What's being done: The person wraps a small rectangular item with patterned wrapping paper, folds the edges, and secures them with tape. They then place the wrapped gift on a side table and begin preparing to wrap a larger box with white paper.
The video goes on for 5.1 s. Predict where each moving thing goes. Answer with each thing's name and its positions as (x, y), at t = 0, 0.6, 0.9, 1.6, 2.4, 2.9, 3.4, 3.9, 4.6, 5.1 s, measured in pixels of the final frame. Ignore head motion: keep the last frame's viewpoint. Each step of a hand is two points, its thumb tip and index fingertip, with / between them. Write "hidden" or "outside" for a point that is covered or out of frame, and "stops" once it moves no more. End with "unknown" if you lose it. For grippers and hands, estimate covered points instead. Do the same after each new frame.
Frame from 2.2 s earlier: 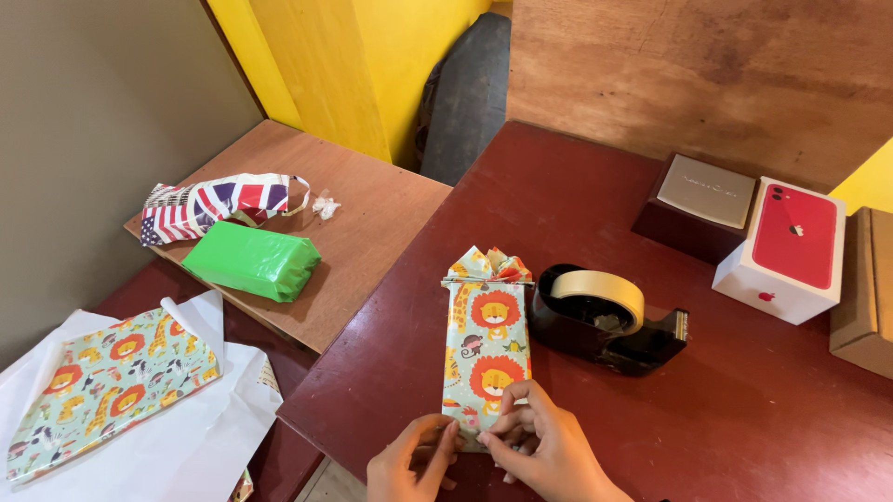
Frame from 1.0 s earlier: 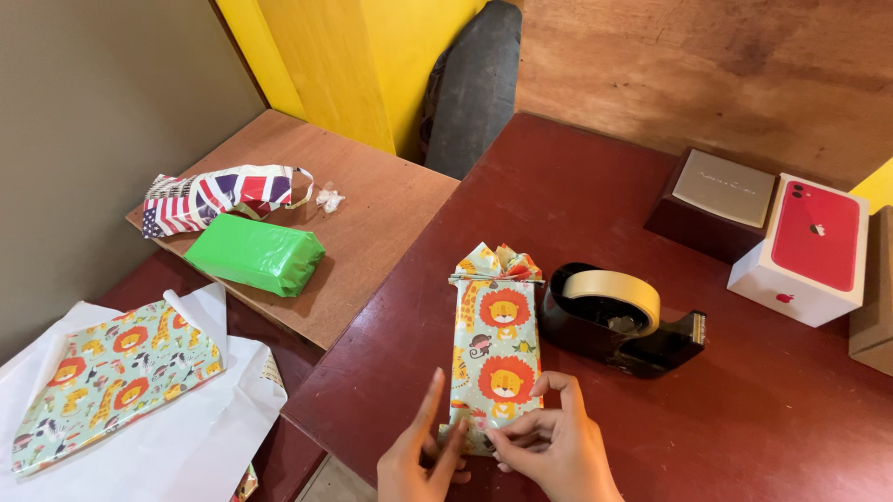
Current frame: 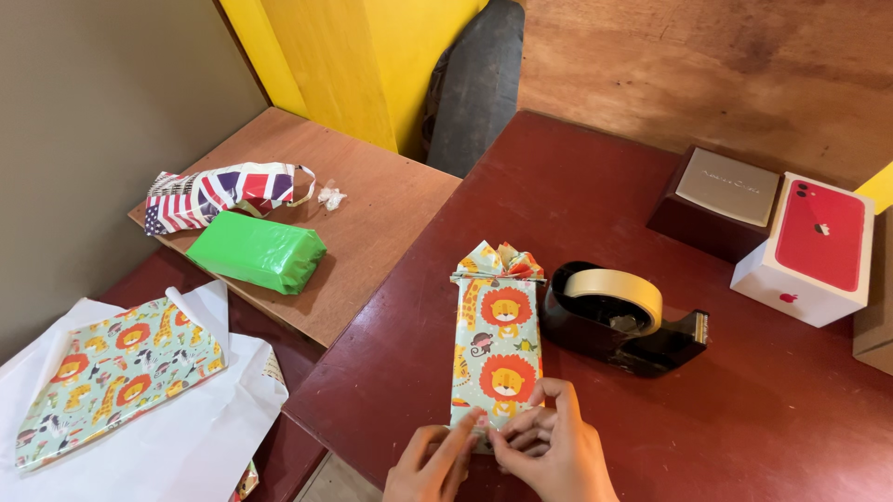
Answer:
small gift wrapped in lion-print paper: (497, 346) (500, 346) (500, 348) (498, 348) (503, 327) (503, 327) (503, 327) (503, 327) (502, 347) (502, 347)
strip of clear tape: hidden hidden hidden hidden (652, 297) (683, 307) (681, 313) (669, 340) (566, 441) (516, 408)
left hand: (468, 450)/(472, 413) (468, 451)/(482, 419) (471, 446)/(479, 417) (468, 434)/(466, 409) (611, 346)/(620, 263) (611, 346)/(626, 246) (614, 342)/(624, 252) (613, 342)/(623, 256) (513, 442)/(512, 390) (499, 431)/(506, 395)
right hand: (493, 434)/(532, 394) (500, 447)/(491, 418) (506, 441)/(496, 420) (737, 320)/(739, 310) (657, 304)/(671, 306) (704, 308)/(696, 326) (699, 311)/(691, 325) (694, 334)/(678, 337) (589, 466)/(573, 431) (529, 433)/(514, 384)

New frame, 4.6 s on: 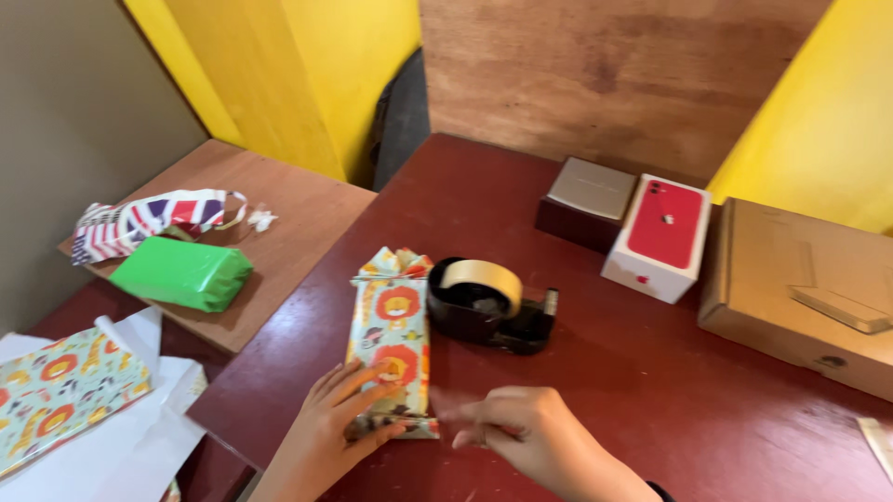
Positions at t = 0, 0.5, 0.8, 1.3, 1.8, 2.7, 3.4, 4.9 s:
small gift wrapped in lion-print paper: (389, 343) (392, 344) (392, 343) (394, 344) (396, 347) (388, 347) (411, 363) (389, 378)
strip of clear tape: (438, 421) (402, 399) (403, 398) (406, 398) (412, 407) hidden hidden hidden
left hand: (401, 431)/(399, 383) (396, 424)/(402, 390) (391, 422)/(402, 390) (392, 421)/(399, 393) (389, 421)/(400, 390) (361, 398)/(334, 354) (374, 458)/(347, 405) (350, 376)/(361, 357)
right hand: (458, 442)/(444, 411) (414, 420)/(400, 376) (412, 419)/(405, 377) (412, 423)/(410, 377) (424, 418)/(499, 318) (415, 430)/(411, 398) (415, 426)/(422, 376) (412, 423)/(419, 375)

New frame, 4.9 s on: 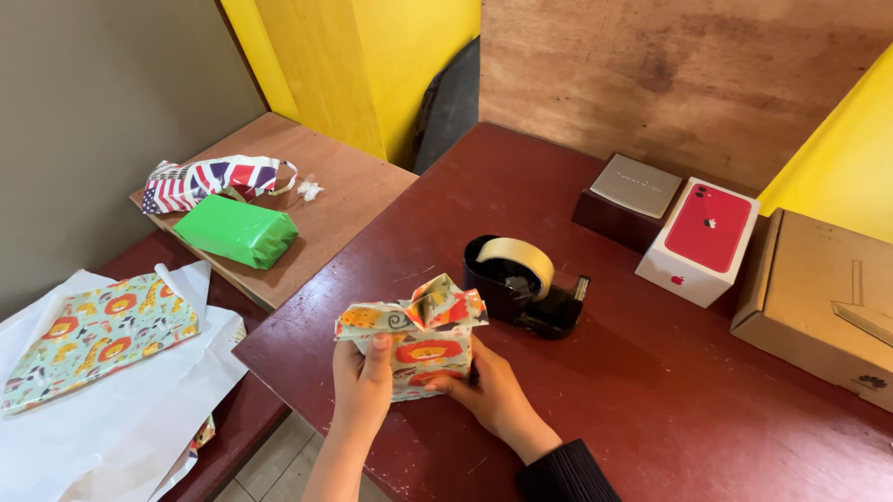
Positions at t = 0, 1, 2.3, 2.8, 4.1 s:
small gift wrapped in lion-print paper: (416, 344) (373, 324) (343, 212) (314, 192) (314, 187)
green wrapped gift: (236, 230) (236, 230) (230, 228) (237, 236) (250, 255)
gift wrapped in flag-print paper: (211, 181) (211, 181) (211, 181) (211, 181) (193, 170)
left hand: (382, 335)/(392, 322) (367, 378)/(357, 358) (258, 262)/(260, 244) (262, 268)/(261, 249) (250, 198)/(244, 174)
right hand: (433, 389)/(444, 346) (410, 386)/(443, 343) (342, 219)/(363, 220) (311, 240)/(335, 194) (329, 237)/(330, 196)

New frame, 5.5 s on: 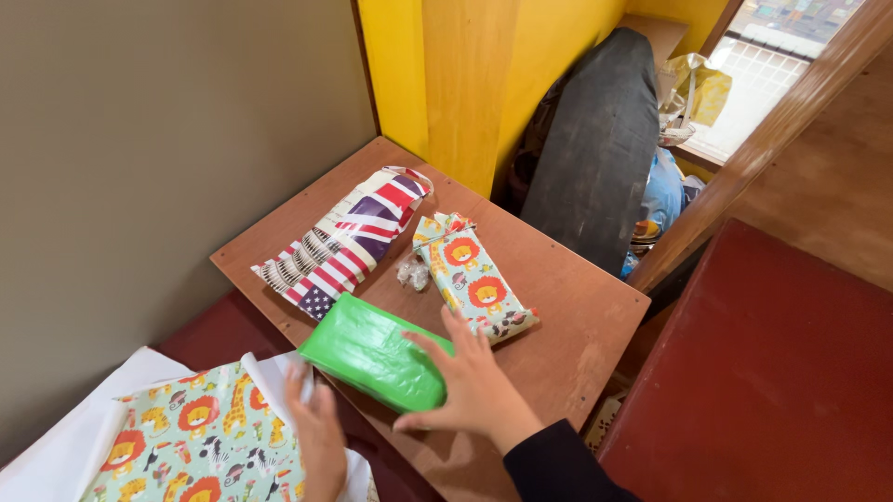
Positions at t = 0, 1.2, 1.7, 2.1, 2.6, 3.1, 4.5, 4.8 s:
green wrapped gift: (377, 356) (395, 351) (417, 353) stops
lion-print wrapping sheet with white back: (195, 443) (200, 432) outside outside outside outside outside outside
flag-print wrapping sheet with white back: (70, 439) (70, 439) (70, 439) (70, 439) (70, 439) (70, 439) outside outside
left hand: (324, 387)/(296, 365) (299, 428)/(272, 415) outside outside outside outside outside outside
right hand: (408, 424)/(413, 337) (464, 439)/(462, 420) outside outside outside outside outside outside

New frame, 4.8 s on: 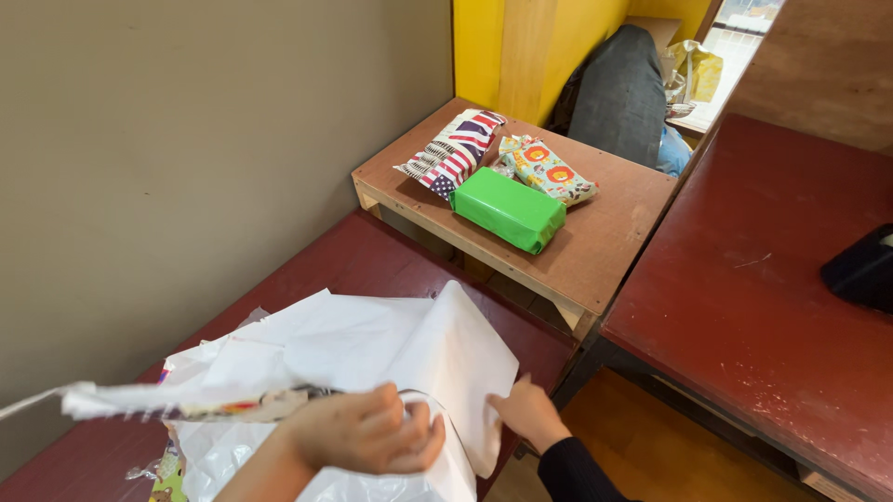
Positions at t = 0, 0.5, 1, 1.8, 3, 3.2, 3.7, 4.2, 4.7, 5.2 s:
lion-print wrapping sheet with white back: (419, 356) (449, 307) (449, 307) (449, 307) (449, 307) (380, 258) (337, 192) (226, 193) (209, 324) (209, 324)
flag-print wrapping sheet with white back: (223, 397) (250, 362) (238, 398) (257, 380) (209, 394) (219, 402) (232, 401) (216, 383) (247, 343) (345, 229)
left hand: (415, 423)/(441, 426) (403, 299)/(434, 294) (410, 405)/(372, 371) (308, 383)/(300, 374) (314, 389)/(304, 370) (308, 386)/(307, 378) (312, 391)/(298, 372) (362, 394)/(359, 366) (389, 415)/(384, 385) (350, 454)/(347, 436)
right hand: (483, 392)/(527, 375) (440, 353)/(447, 320) (406, 423)/(410, 365) (423, 440)/(435, 400) (465, 374)/(460, 341) (478, 384)/(464, 366) (410, 330)/(406, 290) (221, 327)/(227, 297) (364, 284)/(374, 276) (530, 269)/(549, 264)

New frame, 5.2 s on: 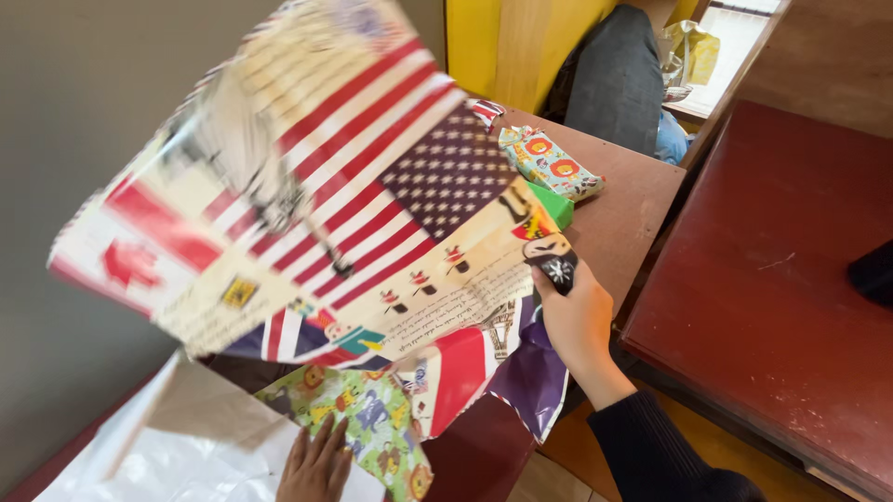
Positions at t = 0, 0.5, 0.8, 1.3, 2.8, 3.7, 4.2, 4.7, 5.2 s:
flag-print wrapping sheet with white back: (335, 230) (428, 268) (464, 301) (479, 307) (468, 300) (480, 329) (592, 280) (873, 415) outside
left hand: (349, 463)/(345, 444) (343, 428)/(312, 419) (417, 415)/(375, 372) (404, 421)/(400, 397) (328, 432)/(332, 378) (403, 236)/(417, 224) (395, 237)/(395, 223) (550, 234)/(571, 237) (720, 282)/(741, 262)
right hand: (537, 269)/(556, 263) (558, 311)/(596, 295) (570, 320)/(550, 269) (427, 441)/(421, 397) (430, 432)/(425, 411) (512, 494)/(498, 486) (820, 438)/(828, 407) outside outside

